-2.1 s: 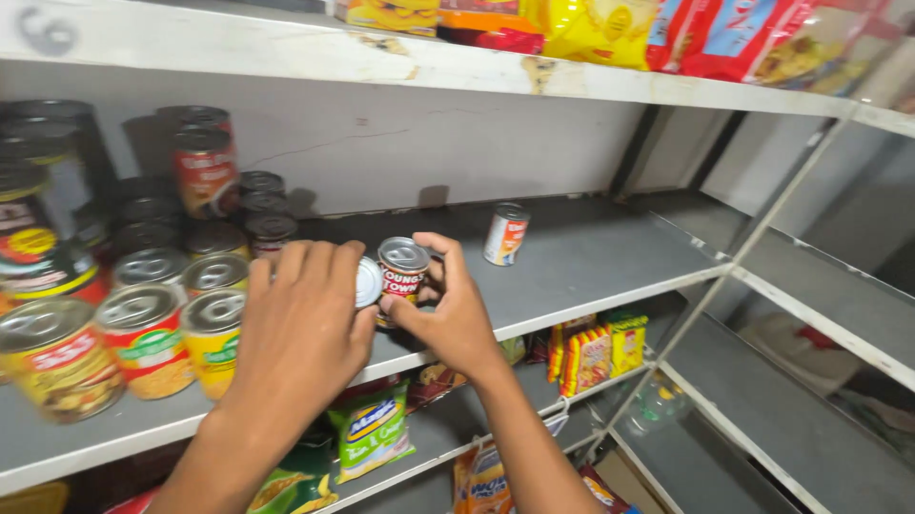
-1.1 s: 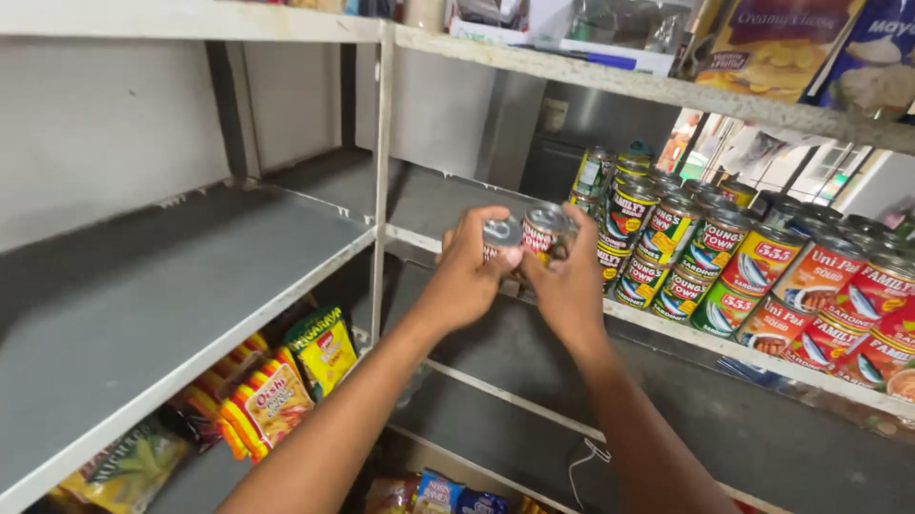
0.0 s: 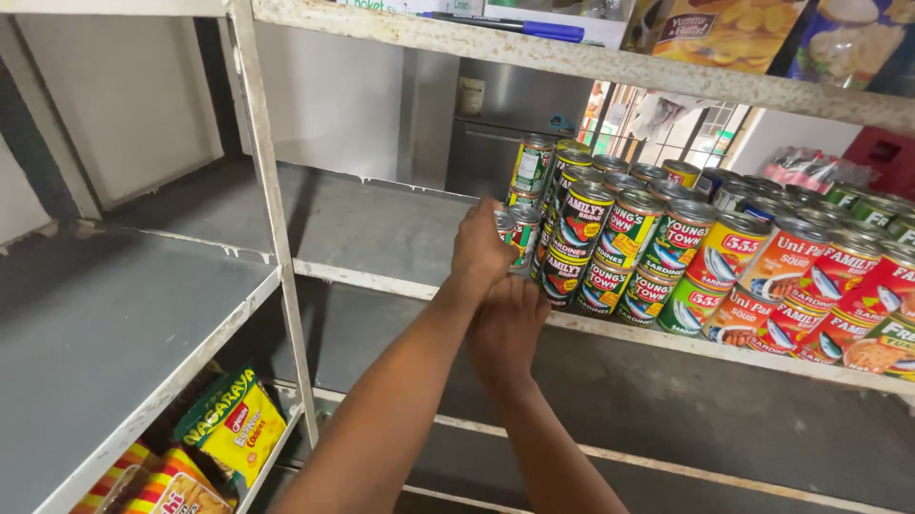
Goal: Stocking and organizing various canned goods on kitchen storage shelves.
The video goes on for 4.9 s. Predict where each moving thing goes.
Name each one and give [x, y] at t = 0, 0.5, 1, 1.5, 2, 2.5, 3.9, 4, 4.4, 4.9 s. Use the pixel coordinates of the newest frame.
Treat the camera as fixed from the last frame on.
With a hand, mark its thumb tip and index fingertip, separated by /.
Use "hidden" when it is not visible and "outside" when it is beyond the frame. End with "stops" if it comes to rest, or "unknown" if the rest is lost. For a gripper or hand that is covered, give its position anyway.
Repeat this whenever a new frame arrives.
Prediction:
Young's Town sardine can: [502, 233] [515, 253] [510, 256] [504, 259] [509, 255] [521, 256] hidden hidden hidden hidden
left hand: [513, 251]/[498, 207] [537, 239]/[522, 194] [519, 219]/[518, 197] [530, 242]/[497, 195] [519, 241]/[518, 225] [524, 247]/[505, 211] unknown
right hand: [479, 295]/[491, 295] [481, 286]/[489, 286] [466, 310]/[486, 279] [482, 291]/[493, 285] [480, 291]/[493, 280] [480, 296]/[494, 284] [478, 303]/[481, 301] unknown

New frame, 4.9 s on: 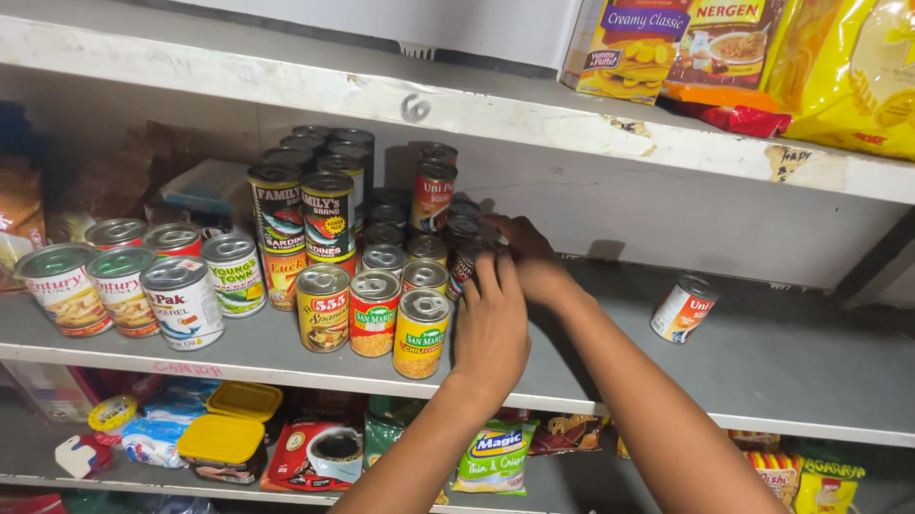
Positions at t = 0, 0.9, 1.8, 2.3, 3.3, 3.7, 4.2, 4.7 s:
Young's Town sardine can: [466, 268] [508, 282] [573, 313] [579, 323] outside outside outside outside
Young's Town sardine can: [463, 231] [540, 266] [613, 334] [623, 341] outside outside outside outside
left hand: [504, 326]/[496, 258] [502, 310]/[510, 279] [576, 338]/[549, 284] [591, 351]/[563, 309] outside outside outside outside
right hand: [488, 263]/[482, 226] [532, 269]/[546, 249] [608, 345]/[643, 316] [603, 354]/[650, 313] outside outside outside outside

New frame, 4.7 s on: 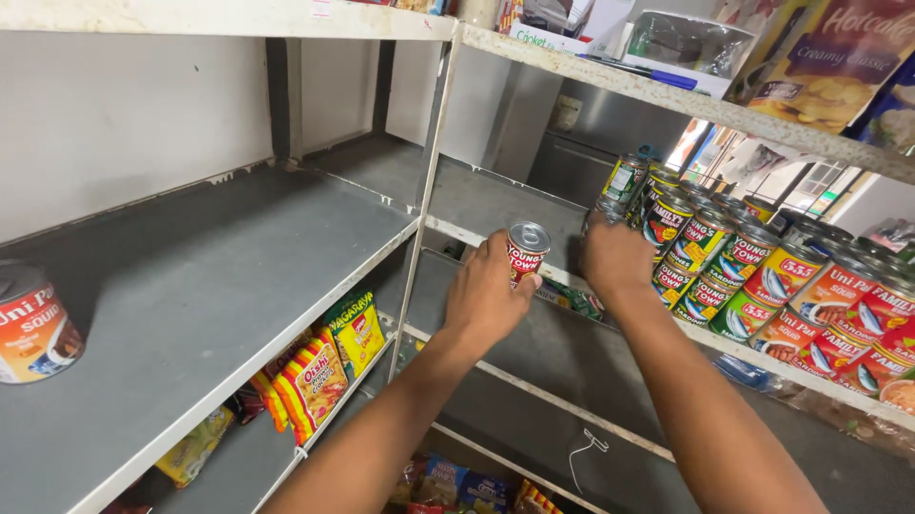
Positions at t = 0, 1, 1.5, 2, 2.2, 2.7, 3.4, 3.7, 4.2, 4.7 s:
Young's Town sardine can: [526, 253] [615, 159] [626, 167] [627, 175] [627, 175] hidden hidden hidden hidden hidden
Young's Town sardine can: [593, 236] [600, 258] stops
left hand: [537, 278]/[507, 235] [620, 185]/[601, 159] [634, 188]/[612, 162] [618, 191]/[586, 158] [584, 209]/[572, 157] [418, 363]/[377, 271] unknown
right hand: [591, 247]/[601, 238] [541, 243]/[542, 226] [533, 248]/[535, 238] [533, 245]/[534, 235] [534, 245]/[536, 233] [516, 254]/[517, 251] unknown

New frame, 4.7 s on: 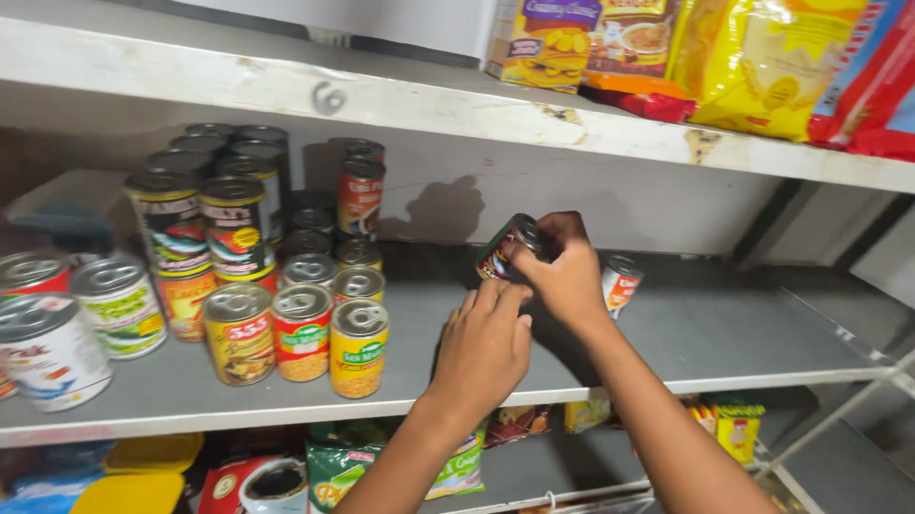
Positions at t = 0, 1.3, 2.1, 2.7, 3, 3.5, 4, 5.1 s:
Young's Town sardine can: [510, 250] outside outside outside outside hidden hidden hidden
yellow San Marino can: [357, 350] [357, 350] [357, 350] [357, 350] [357, 350] [357, 350] [357, 350] [406, 336]
yellow 555 Spanish sardine can: [359, 287] [359, 287] [359, 287] [359, 287] [359, 287] [359, 287] [359, 287] [459, 310]
left hand: [528, 324]/[521, 300] [823, 366]/[823, 344] [819, 374]/[831, 346] [816, 378]/[827, 353] [814, 377]/[822, 361] [775, 406]/[779, 386] [593, 435]/[596, 417] [410, 379]/[361, 315]
right hand: [509, 246]/[542, 228] outside outside outside outside outside [608, 329]/[605, 306] [472, 309]/[479, 280]

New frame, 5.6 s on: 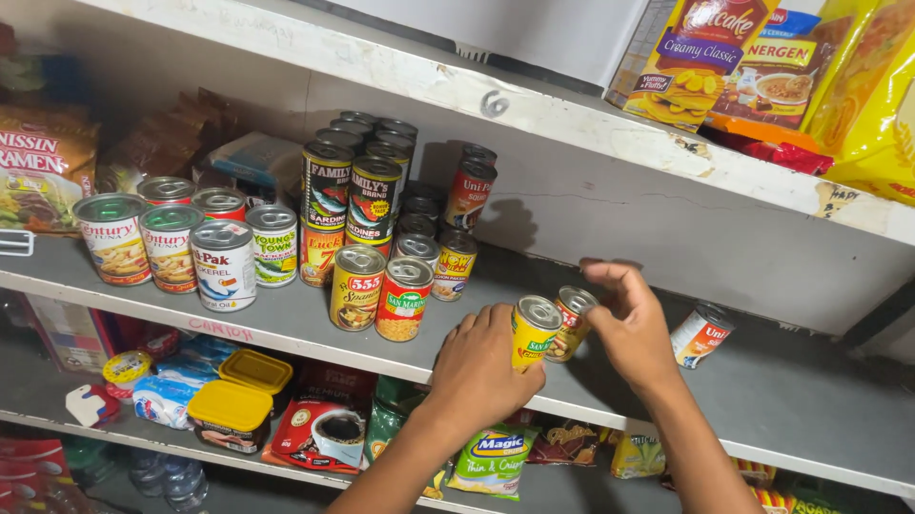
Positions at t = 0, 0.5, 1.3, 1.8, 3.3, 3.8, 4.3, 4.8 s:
yellow 555 Spanish sardine can: [569, 324] [552, 299] [552, 299] [567, 300] outside outside outside outside
yellow 555 Spanish sardine can: [356, 288] [356, 288] [356, 288] [356, 288] outside outside outside outside
yellow Wow Ulam can: [453, 266] [453, 258] [542, 284] [546, 298] stops
left hand: [537, 367]/[509, 322] [530, 372]/[497, 340] [531, 369]/[499, 322] [533, 369]/[507, 310] outside outside unknown
right hand: [585, 306]/[584, 272] [441, 271]/[454, 245] [553, 285]/[570, 267] [567, 345]/[587, 306] outside outside outside outside

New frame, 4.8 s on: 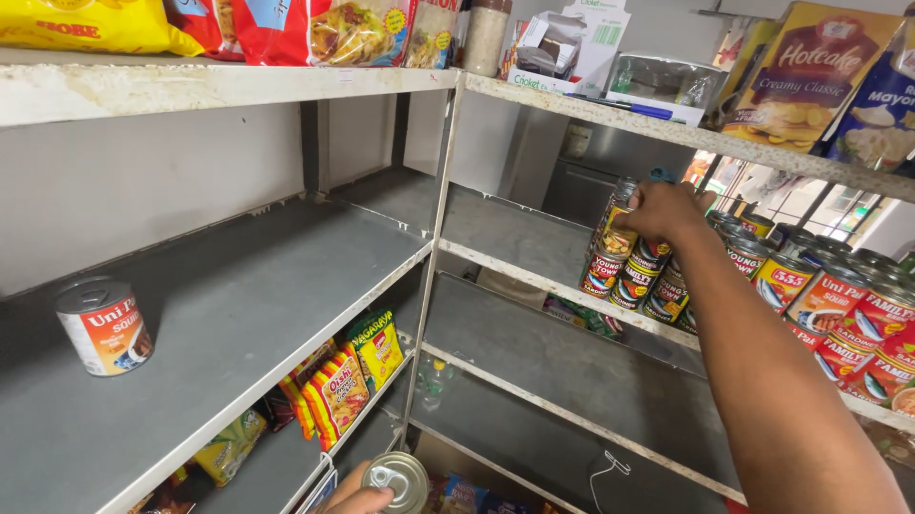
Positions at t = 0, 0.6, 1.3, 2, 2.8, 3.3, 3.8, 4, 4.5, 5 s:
yellow 555 Spanish sardine can: [619, 220] [618, 222] [621, 201] [623, 196] [431, 481] outside outside [419, 471] [508, 389] [543, 178]
yellow 555 Spanish sardine can: [393, 488] [396, 504] outside outside outside outside outside outside [461, 462] [532, 227]
left hand: [378, 491]/[400, 473] [380, 508]/[396, 487] outside outside outside/[378, 468] outside/[382, 497] outside/[398, 496] outside/[391, 458] [478, 483]/[443, 385] [341, 320]/[309, 309]
right hand: [617, 227]/[638, 214] [613, 221]/[640, 217] [625, 191]/[644, 159] [624, 203]/[598, 198] [488, 480]/[439, 411] outside/[408, 463] outside/[391, 458] outside/[451, 385] [483, 457]/[545, 327] [529, 214]/[572, 147]

